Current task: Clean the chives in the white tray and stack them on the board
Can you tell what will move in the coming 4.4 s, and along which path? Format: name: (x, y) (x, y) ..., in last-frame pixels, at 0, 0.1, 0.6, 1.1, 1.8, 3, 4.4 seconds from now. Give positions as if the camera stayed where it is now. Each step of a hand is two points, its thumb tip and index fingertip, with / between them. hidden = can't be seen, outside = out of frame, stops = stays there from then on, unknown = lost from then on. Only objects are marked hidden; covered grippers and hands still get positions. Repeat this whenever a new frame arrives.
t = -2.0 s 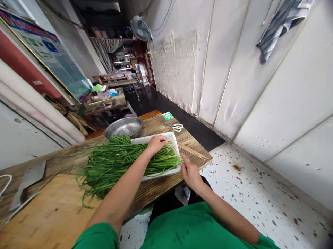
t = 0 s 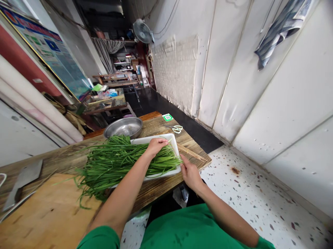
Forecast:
left hand: (169, 143)/(169, 142) (169, 143)/(169, 142) (168, 144)/(169, 142) (169, 145)/(169, 143) (172, 153)/(175, 151) (169, 142)/(169, 141) (168, 144)/(170, 143)

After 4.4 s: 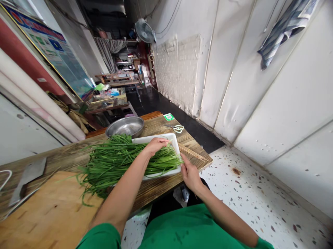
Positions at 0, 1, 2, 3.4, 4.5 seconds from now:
left hand: (169, 144)/(171, 143) (170, 154)/(170, 154) (171, 142)/(171, 142) (172, 145)/(172, 146) unknown

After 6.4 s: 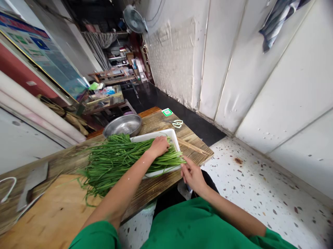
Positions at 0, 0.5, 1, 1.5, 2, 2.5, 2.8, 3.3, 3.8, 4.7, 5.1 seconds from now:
left hand: (168, 149)/(168, 150) (168, 139)/(169, 139) (168, 139)/(169, 138) (169, 139)/(170, 139) (169, 139)/(170, 139) (169, 141)/(170, 140) (173, 147)/(174, 146) (169, 147)/(170, 146) (169, 144)/(169, 145) (169, 140)/(169, 139) (169, 140)/(169, 140)
right hand: (182, 165)/(180, 157) (181, 157)/(181, 145) (181, 156)/(180, 147) stops

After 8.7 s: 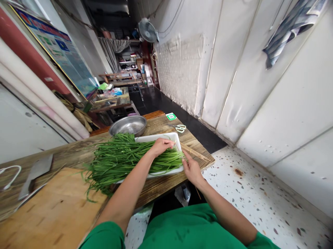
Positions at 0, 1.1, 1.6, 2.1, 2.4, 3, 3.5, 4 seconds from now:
left hand: (175, 145)/(175, 148) (173, 143)/(173, 144) (175, 141)/(175, 141) (175, 141)/(174, 141) (174, 142)/(174, 142) (175, 146)/(176, 146) (170, 148)/(171, 148) (175, 141)/(176, 141)

